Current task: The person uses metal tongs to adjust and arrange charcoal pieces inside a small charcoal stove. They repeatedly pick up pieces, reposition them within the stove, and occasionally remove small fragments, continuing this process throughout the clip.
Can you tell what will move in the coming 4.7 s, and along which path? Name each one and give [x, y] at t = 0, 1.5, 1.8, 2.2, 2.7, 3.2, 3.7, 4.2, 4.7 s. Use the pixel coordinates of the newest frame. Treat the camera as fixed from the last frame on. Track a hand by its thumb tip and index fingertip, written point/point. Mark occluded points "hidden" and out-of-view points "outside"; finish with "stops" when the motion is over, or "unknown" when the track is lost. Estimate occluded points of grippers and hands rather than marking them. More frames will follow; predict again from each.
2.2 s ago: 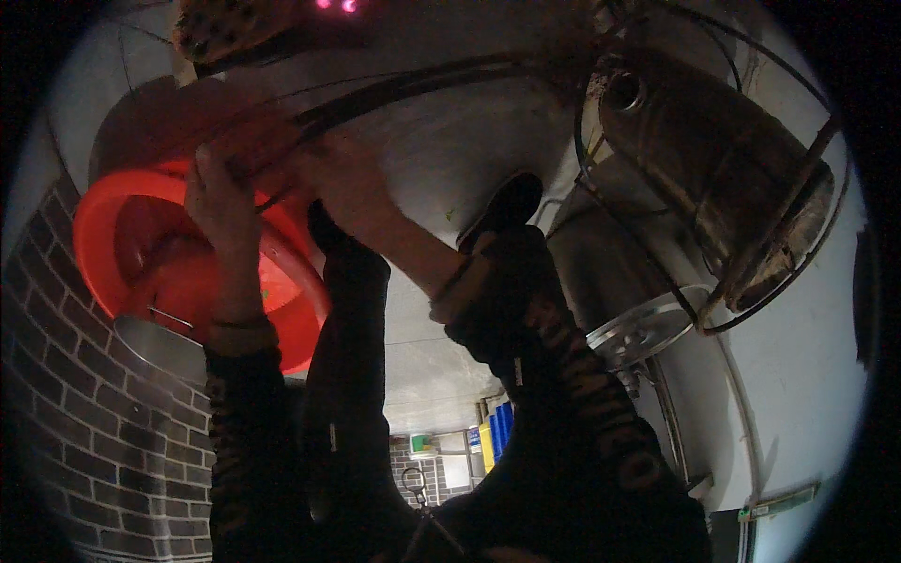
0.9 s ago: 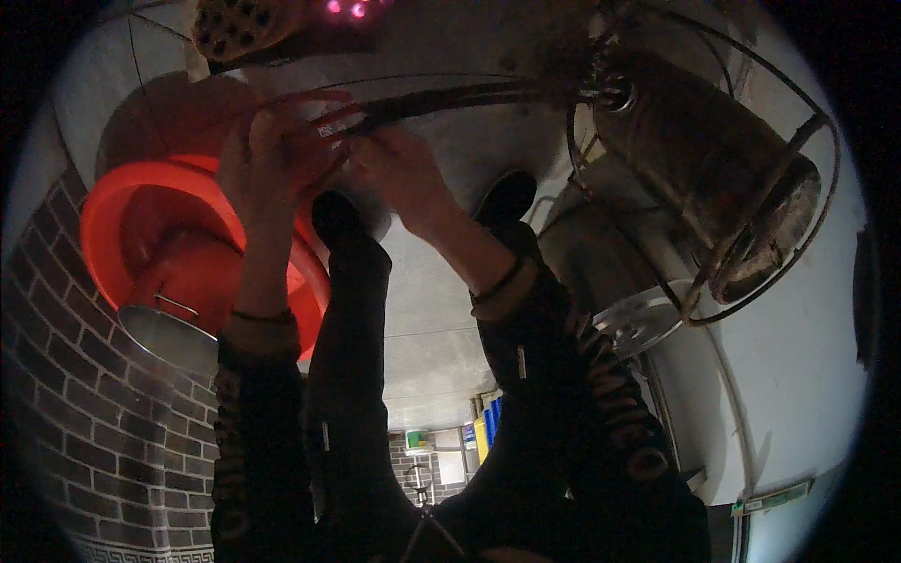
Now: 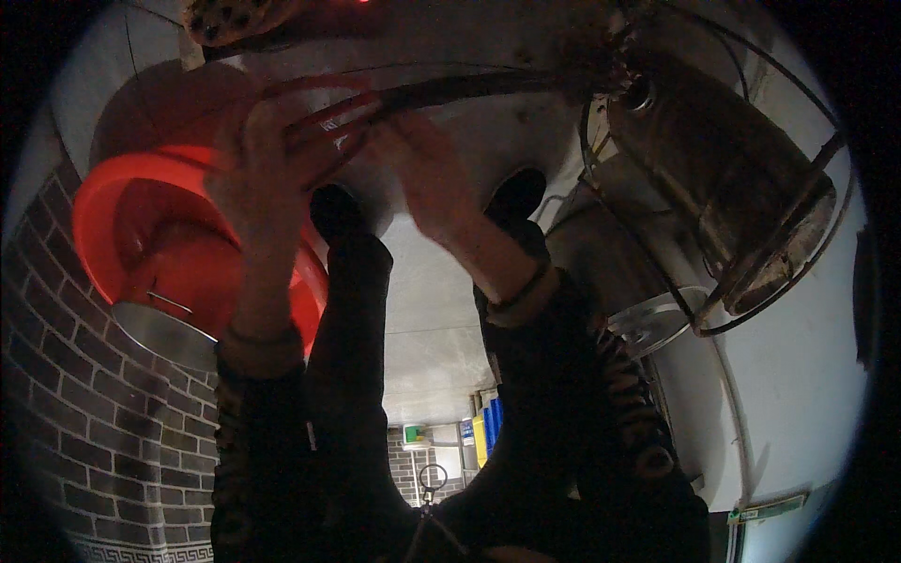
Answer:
long metal tongs with red handles: [420, 94] [528, 77] [431, 122] [508, 54] [469, 28] [478, 57] [412, 106] [527, 52] [426, 127]
left hand: [266, 95]/[284, 87] [439, 64]/[438, 58] [326, 159]/[315, 142] [394, 57]/[388, 41] [293, 44]/[292, 21] [332, 69]/[325, 27] [292, 127]/[278, 102] [431, 39]/[425, 17] [294, 173]/[278, 146]
right hand: [379, 128]/[366, 129] [503, 94]/[494, 93] [395, 154]/[388, 160] [474, 76]/[466, 70] [396, 75]/[398, 64] [425, 102]/[430, 90] [356, 154]/[350, 148] [518, 65]/[500, 65] [386, 154]/[367, 174]

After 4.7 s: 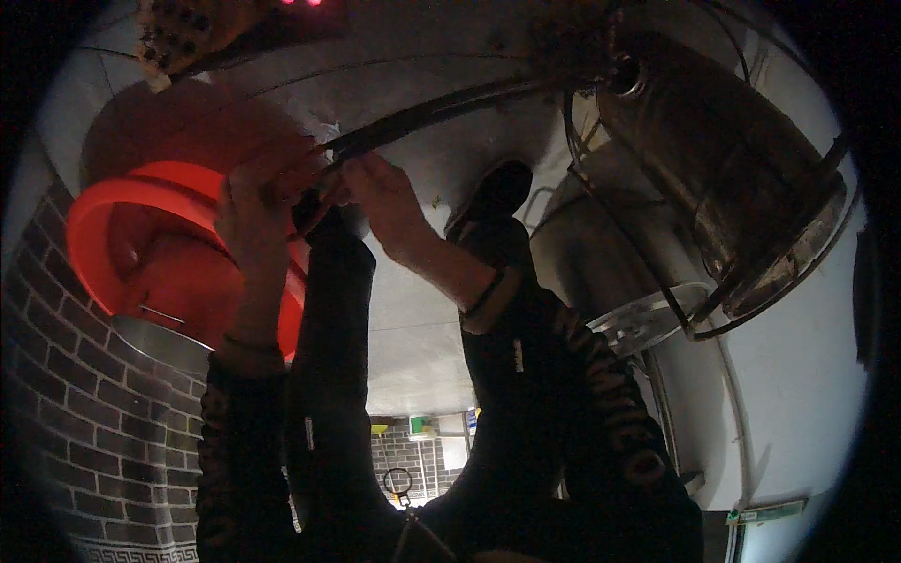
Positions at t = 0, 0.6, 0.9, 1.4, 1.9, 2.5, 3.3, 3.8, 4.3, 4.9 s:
long metal tongs with red handles: [391, 127] [403, 82] [414, 46] [509, 382] outside [742, 501] [772, 298] hidden hidden hidden
left hand: [264, 184]/[245, 160] [280, 98]/[257, 82] [262, 58]/[234, 49] [370, 501]/[352, 467] outside [415, 505]/[380, 464] [418, 514]/[363, 472] [414, 512]/[362, 474] [426, 517]/[368, 482] [424, 512]/[373, 476]
right hand: [348, 161]/[332, 182] [443, 31]/[414, 38] [356, 63]/[330, 78] [428, 411]/[396, 391] outside [715, 532]/[702, 532] [768, 315]/[752, 293] [789, 325]/[784, 300] [809, 354]/[806, 335] [769, 328]/[767, 308]

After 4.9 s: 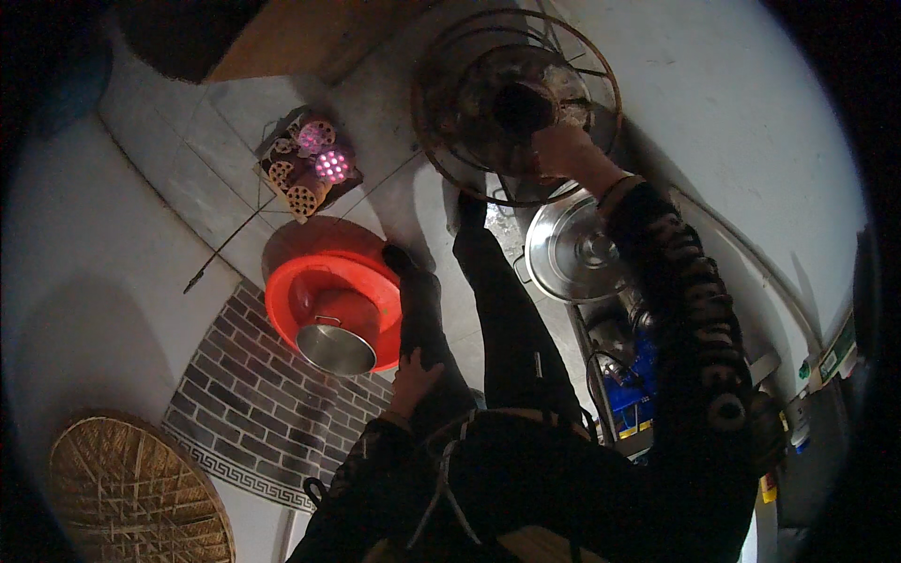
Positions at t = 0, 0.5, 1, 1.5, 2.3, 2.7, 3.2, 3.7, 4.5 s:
long metal tongs with red handles: hidden hidden hidden [558, 161] [495, 230] [488, 219] [477, 206] [484, 270] [451, 260]
left hand: [441, 368]/[414, 348] [441, 368]/[416, 347] [441, 364]/[415, 344] [423, 355]/[401, 327] [370, 341]/[355, 305] [367, 338]/[350, 300] [364, 326]/[346, 287] [366, 335]/[348, 299] [390, 336]/[376, 304]
right hand: [555, 157]/[555, 149] [551, 159]/[552, 146] [549, 157]/[560, 150] [567, 174]/[577, 186] [491, 270]/[490, 255] [477, 274]/[486, 252] [475, 245]/[471, 249] [478, 329]/[472, 320] [444, 299]/[444, 297]

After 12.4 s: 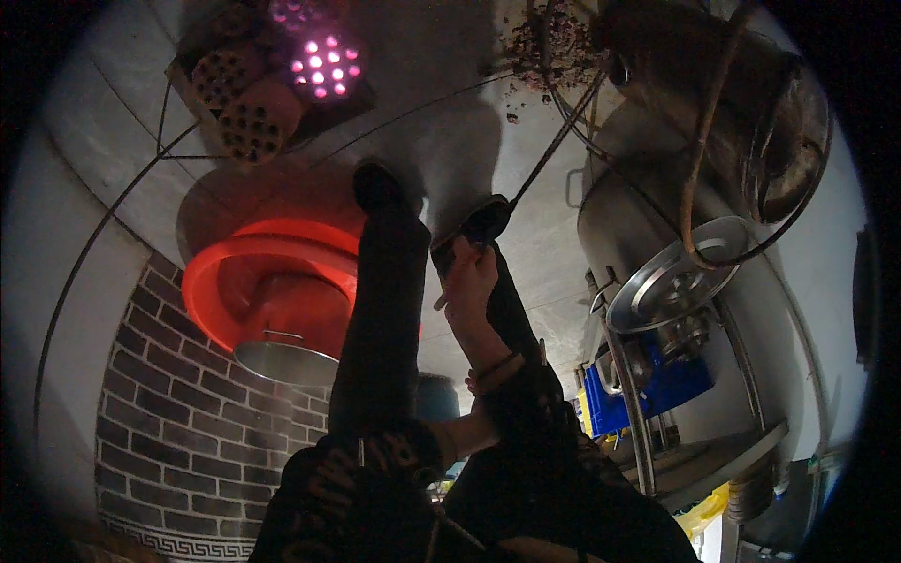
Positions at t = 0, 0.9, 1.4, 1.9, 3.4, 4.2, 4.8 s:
long metal tongs with red handles: [524, 187] [530, 173] [535, 134] [518, 151] [524, 141] [512, 177] [545, 121]
left hand: [486, 372]/[530, 368] [504, 366]/[530, 376] [498, 358]/[519, 359] unknown
right hand: [465, 236]/[465, 242] [492, 195]/[486, 203] [497, 144]/[492, 154] [472, 171]/[465, 175] [476, 157]/[475, 155] [456, 219]/[450, 222] [509, 128]/[508, 137]

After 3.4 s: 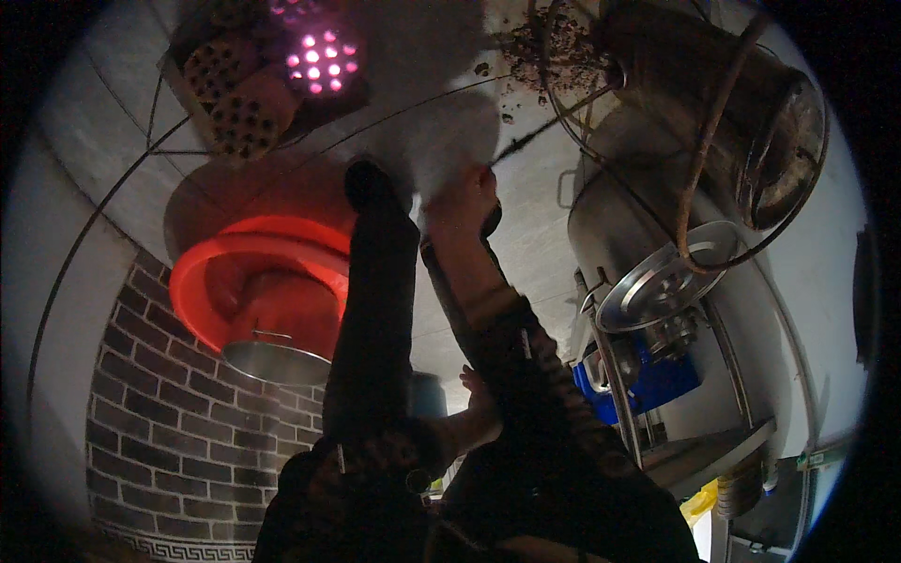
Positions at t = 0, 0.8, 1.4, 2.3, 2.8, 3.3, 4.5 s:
long metal tongs with red handles: [521, 142] [508, 178] [541, 122] [537, 94] [520, 185] [531, 84] [533, 118]
right hand: [472, 157]/[471, 156] [451, 220]/[445, 223] [504, 128]/[502, 138] [493, 97]/[494, 101] [462, 226]/[454, 228] [499, 79]/[495, 83] [488, 127]/[480, 133]

